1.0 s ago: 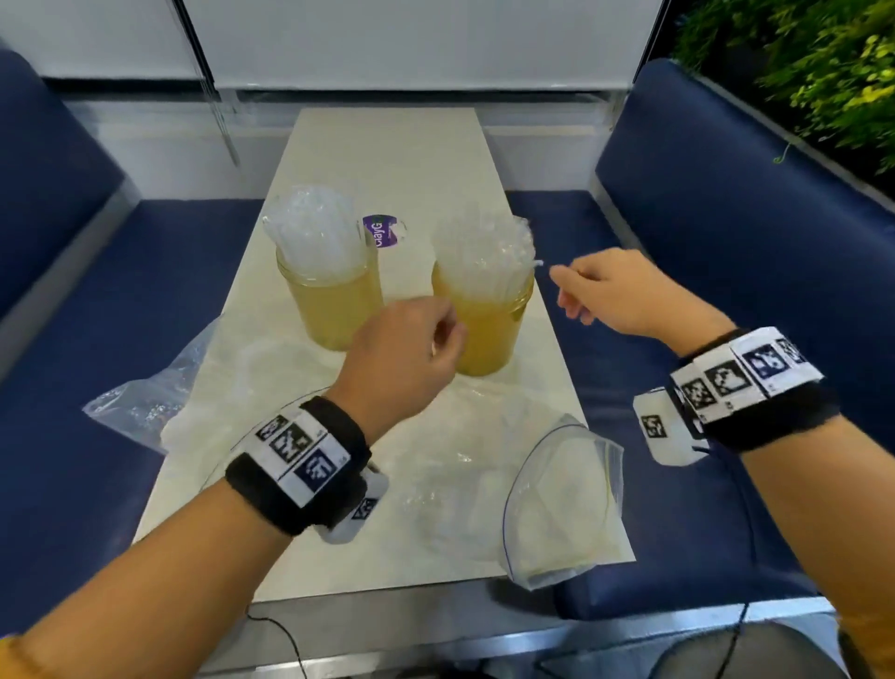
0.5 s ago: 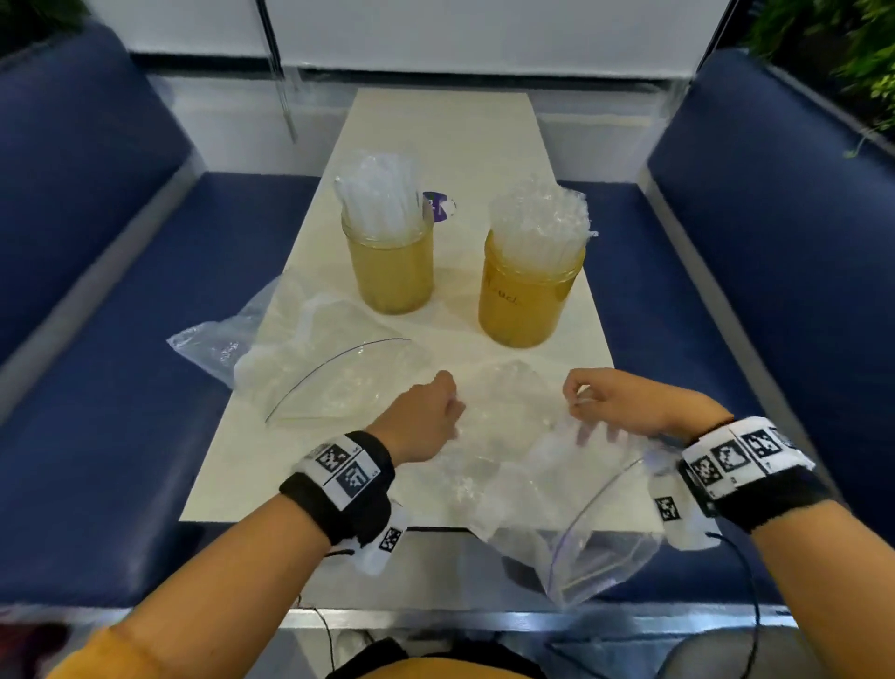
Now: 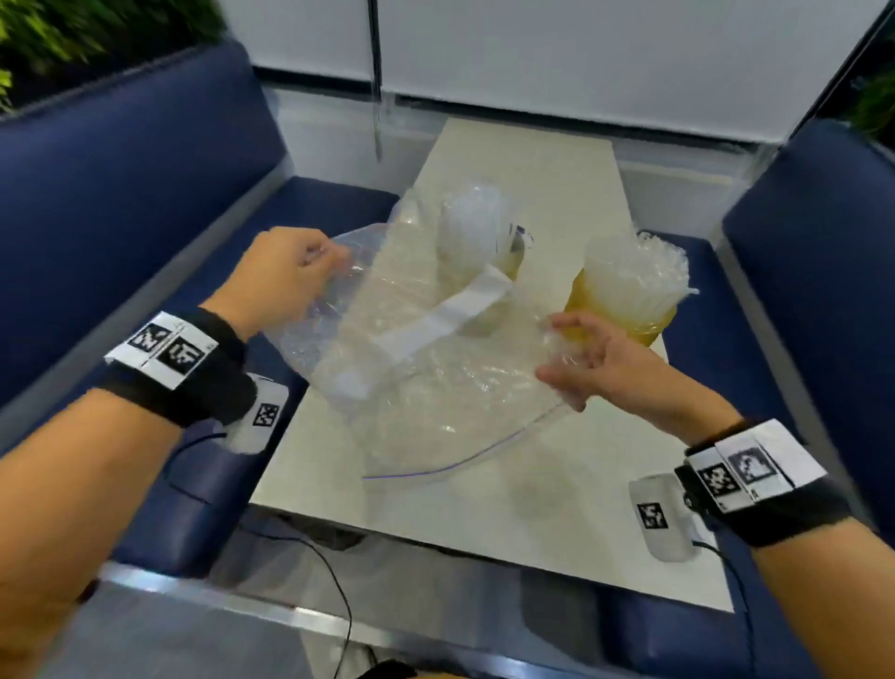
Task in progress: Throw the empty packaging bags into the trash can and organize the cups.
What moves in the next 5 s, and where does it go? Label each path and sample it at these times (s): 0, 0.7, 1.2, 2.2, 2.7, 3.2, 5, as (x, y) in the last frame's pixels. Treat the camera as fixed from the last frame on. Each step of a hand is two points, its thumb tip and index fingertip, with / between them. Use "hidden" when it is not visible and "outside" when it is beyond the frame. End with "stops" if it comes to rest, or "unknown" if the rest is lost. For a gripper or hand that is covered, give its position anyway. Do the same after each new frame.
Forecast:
clear zip bag: (427, 357) (362, 383) (391, 395) (411, 397) (367, 408) hidden hidden
clear zip bag: (343, 315) (348, 399) (385, 411) (416, 416) (388, 425) hidden hidden
left hand: (345, 247)/(330, 276) (305, 343)/(296, 347) (347, 356)/(346, 370) (306, 397)/(310, 407) (308, 437)/(327, 406) unknown
right hand: (536, 372)/(539, 330) (444, 394)/(462, 377) (483, 344)/(502, 319) (507, 378)/(504, 373) (474, 350)/(451, 355) unknown

